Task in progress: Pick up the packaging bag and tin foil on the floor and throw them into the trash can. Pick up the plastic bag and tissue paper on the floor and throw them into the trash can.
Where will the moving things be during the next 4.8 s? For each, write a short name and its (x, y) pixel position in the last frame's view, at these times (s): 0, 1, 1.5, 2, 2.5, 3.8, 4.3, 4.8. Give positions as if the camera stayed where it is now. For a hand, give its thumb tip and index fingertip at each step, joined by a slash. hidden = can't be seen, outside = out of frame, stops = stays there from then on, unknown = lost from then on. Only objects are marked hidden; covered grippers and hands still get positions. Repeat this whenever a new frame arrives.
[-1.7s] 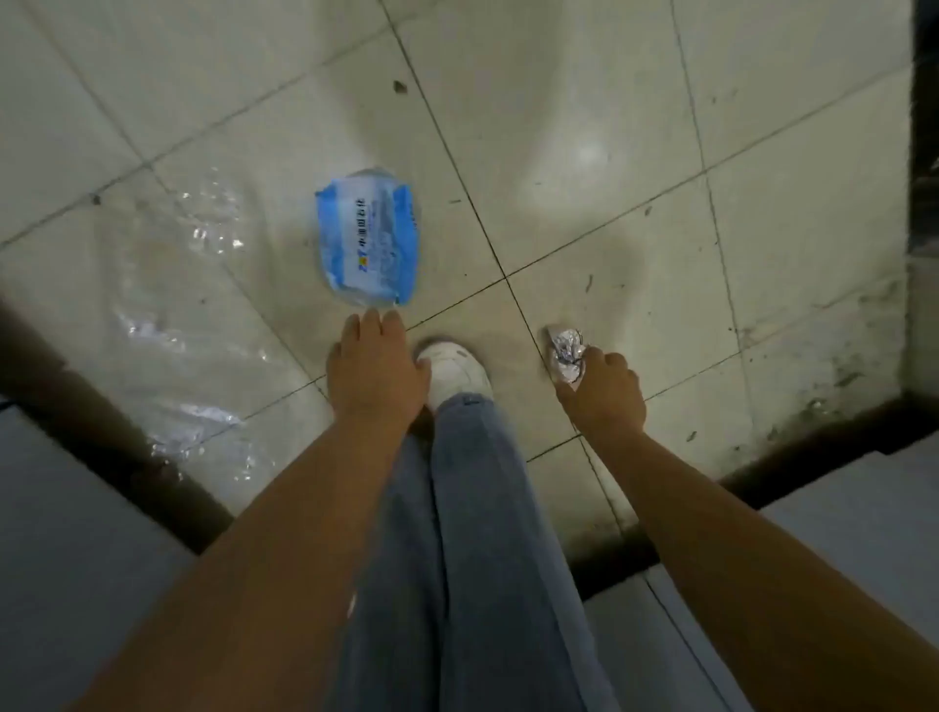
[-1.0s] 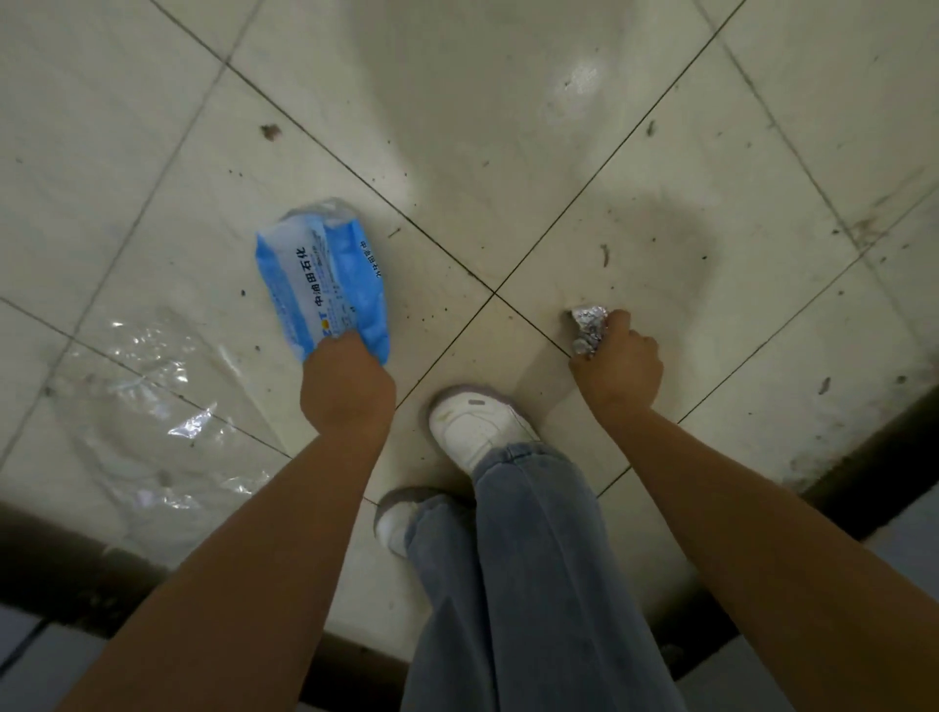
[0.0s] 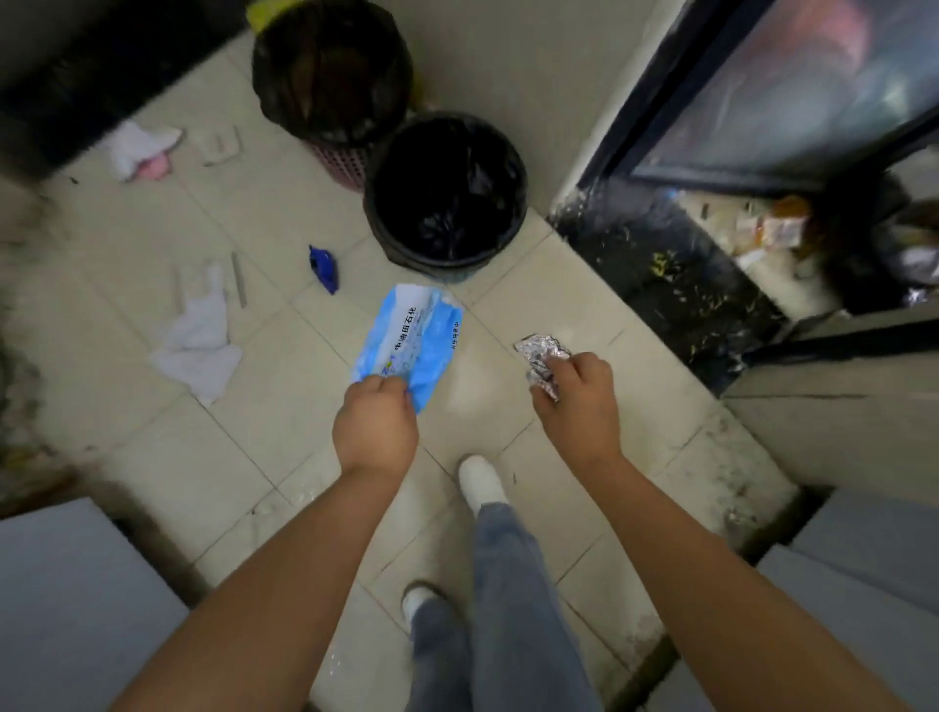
light blue packaging bag: (409, 345) (429, 208) stops
crumpled tin foil: (541, 361) (466, 221) (466, 221) hidden hidden hidden hidden hidden
large clear plastic bag: (292, 564) (292, 564) (292, 564) (292, 564) (292, 564) (164, 406) (373, 83) (416, 126)
white tissue paper: (198, 349) (198, 349) (198, 349) (198, 349) (198, 349) (183, 293) (463, 121) (479, 164)
left hand: (396, 390)/(391, 394) (371, 241)/(351, 237) (260, 486)/(228, 511) (310, 506)/(277, 530) (242, 457)/(215, 475) (152, 403)/(157, 384) (375, 77)/(375, 46) (426, 117)/(423, 93)
right hand: (537, 408)/(545, 385) (424, 190)/(420, 174) (243, 368)/(223, 347) (280, 461)/(264, 456) (205, 414)/(191, 404) (195, 275)/(192, 279) (476, 94)/(468, 105) (487, 149)/(486, 161)

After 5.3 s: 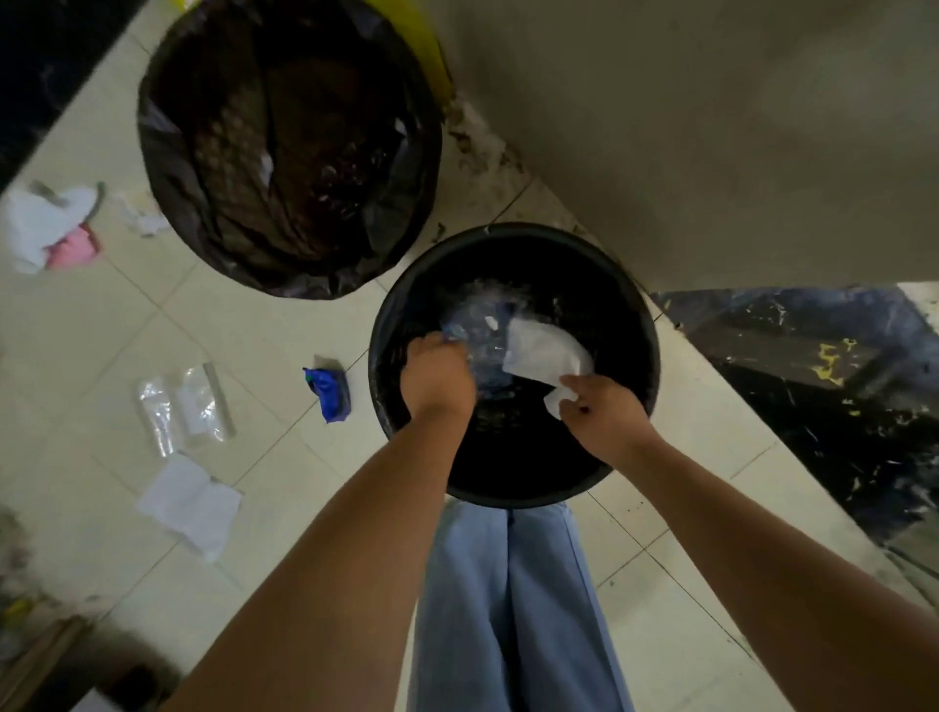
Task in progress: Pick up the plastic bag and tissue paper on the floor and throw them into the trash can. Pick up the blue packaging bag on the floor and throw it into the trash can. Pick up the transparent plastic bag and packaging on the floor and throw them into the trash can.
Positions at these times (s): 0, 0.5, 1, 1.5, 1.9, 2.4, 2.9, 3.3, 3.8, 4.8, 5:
large clear plastic bag: (481, 326) (507, 276) (507, 276) (507, 276) (507, 276) (507, 276) (507, 276) (507, 276) (507, 276) hidden hidden
white tissue paper: (546, 360) (552, 288) (552, 288) (552, 288) (552, 288) (552, 288) (552, 288) (552, 288) (552, 288) hidden hidden
flat white tissue paper: (189, 505) (189, 505) (189, 505) (189, 505) (189, 505) (201, 495) (186, 492) (381, 323) (574, 250) stops
teal trash can with black liner: (514, 364) (513, 356) (562, 269) (592, 269) stops
dark blue wrapper: (327, 392) (327, 392) (327, 392) (327, 392) (327, 392) (331, 378) (271, 480) (555, 434) (566, 319) hidden hidden
left hand: (447, 356)/(449, 344) (440, 397)/(441, 345) (448, 398)/(423, 339) (132, 628)/(88, 575) (74, 658)/(58, 628) (205, 502)/(207, 490) (61, 558)/(88, 548) (188, 391)/(224, 382) (355, 385)/(354, 342) (53, 458)/(47, 455) (127, 405)/(106, 394)
right hand: (564, 395)/(560, 368) (588, 382)/(629, 333) (618, 378)/(626, 392) (164, 567)/(169, 482) (189, 536)/(219, 494) (321, 412)/(327, 395) (224, 543)/(231, 516) (517, 531)/(521, 488) (564, 340)/(574, 321) (85, 357)/(106, 327) (129, 290)/(142, 263)

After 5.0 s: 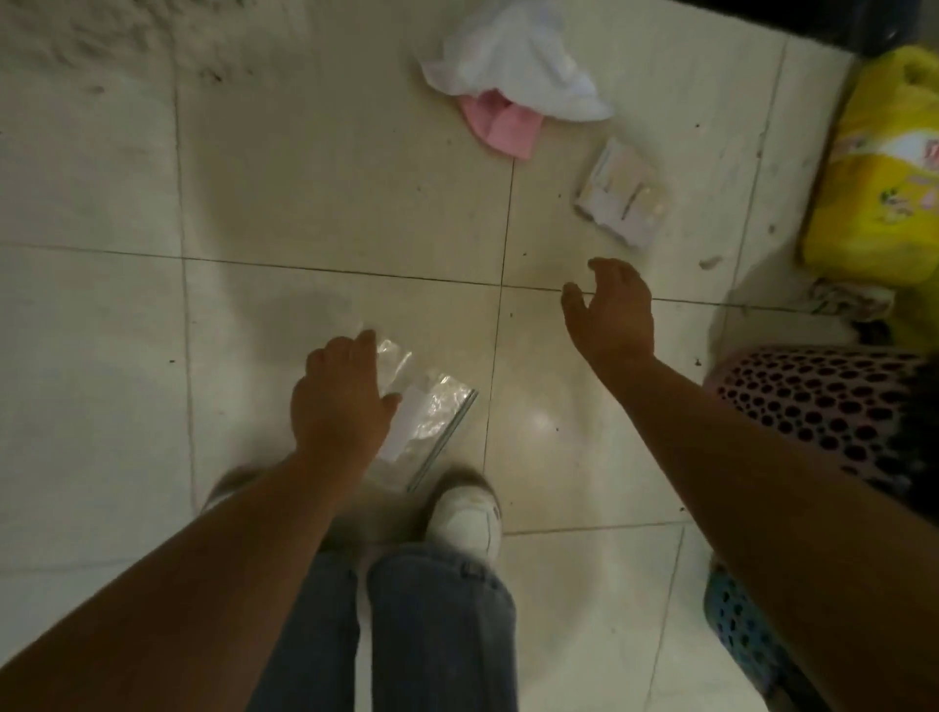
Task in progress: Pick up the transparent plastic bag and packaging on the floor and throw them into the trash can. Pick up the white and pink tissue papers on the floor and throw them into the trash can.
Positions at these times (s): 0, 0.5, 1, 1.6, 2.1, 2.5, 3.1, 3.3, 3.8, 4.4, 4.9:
small clear zip bag: (415, 414) (415, 397) (551, 447) outside (893, 685) stops
small beige packet: (624, 192) (624, 191) (709, 379) outside (905, 693) stops
crumpled white tissue paper: (514, 62) (514, 62) (514, 62) (514, 62) (514, 62) (514, 62) (514, 62) (542, 80) outside hidden outside
pink tissue paper: (502, 123) (502, 123) (502, 123) (502, 123) (502, 123) (502, 123) (502, 123) (502, 123) (578, 139) outside outside
left hand: (396, 385)/(361, 325) (372, 305)/(372, 317) (624, 389)/(674, 396) outside outside outside (545, 9)/outside (514, 47)/(528, 39) outside unknown
right hand: (569, 283)/(594, 261) (571, 194)/(591, 198) (803, 443)/(769, 456) outside outside outside (570, 93)/(593, 124) (518, 114)/(540, 144) (598, 167)/(579, 184) outside outside

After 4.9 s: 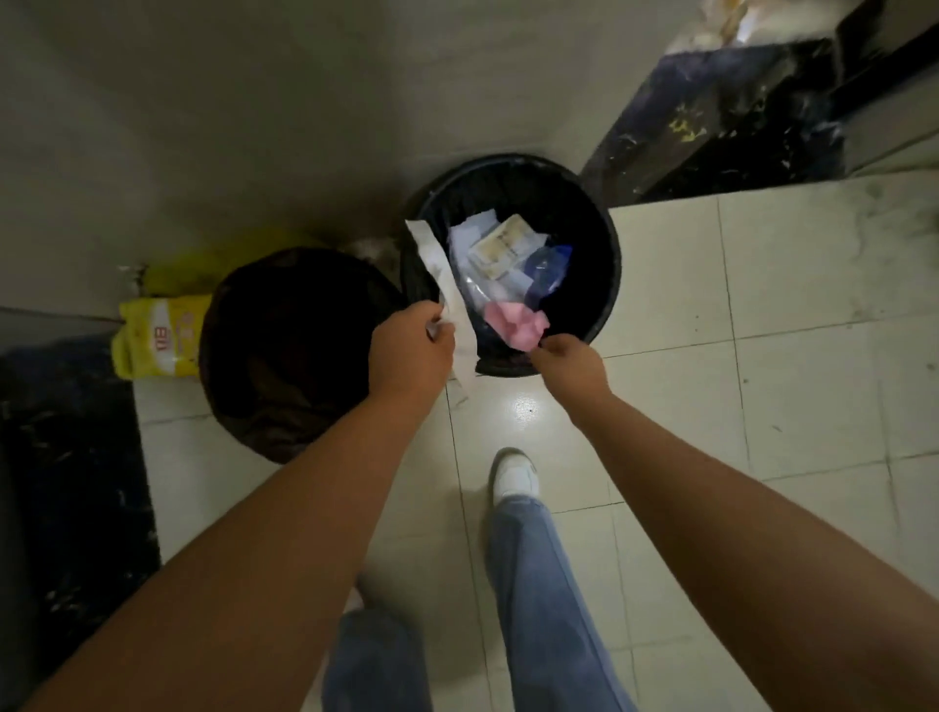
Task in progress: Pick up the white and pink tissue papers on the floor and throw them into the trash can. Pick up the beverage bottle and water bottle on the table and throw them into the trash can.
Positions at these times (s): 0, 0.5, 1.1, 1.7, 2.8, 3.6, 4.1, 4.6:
crumpled white tissue paper: (446, 301) (567, 256) hidden hidden hidden hidden hidden hidden
left hand: (444, 316)/(448, 310) (572, 319)/(546, 303) unknown
right hand: (537, 350)/(538, 351) (666, 320)/(676, 282) unknown

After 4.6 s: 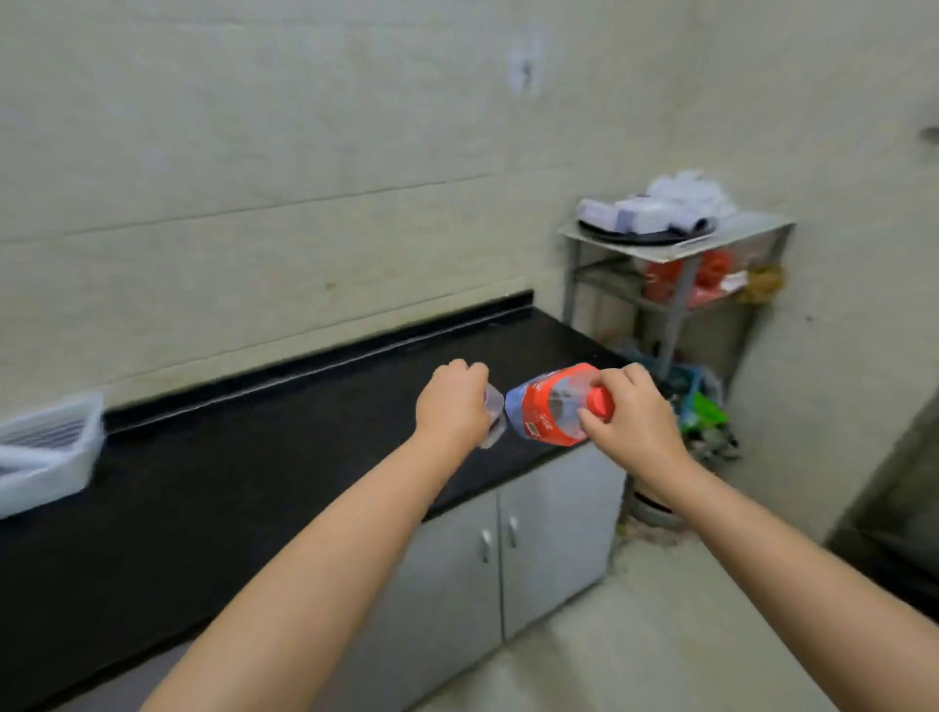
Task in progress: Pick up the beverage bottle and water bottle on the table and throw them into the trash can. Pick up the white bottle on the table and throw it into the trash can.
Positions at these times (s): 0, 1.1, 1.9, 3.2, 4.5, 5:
red and blue beverage bottle: (556, 405) outside hidden hidden hidden hidden
clear bottle with magenta cap: (490, 415) outside outside hidden hidden hidden
left hand: (475, 398)/(473, 388) outside outside (411, 542)/(341, 505) unknown
right hand: (584, 410)/(589, 383) outside outside (490, 475)/(466, 428) outside outside

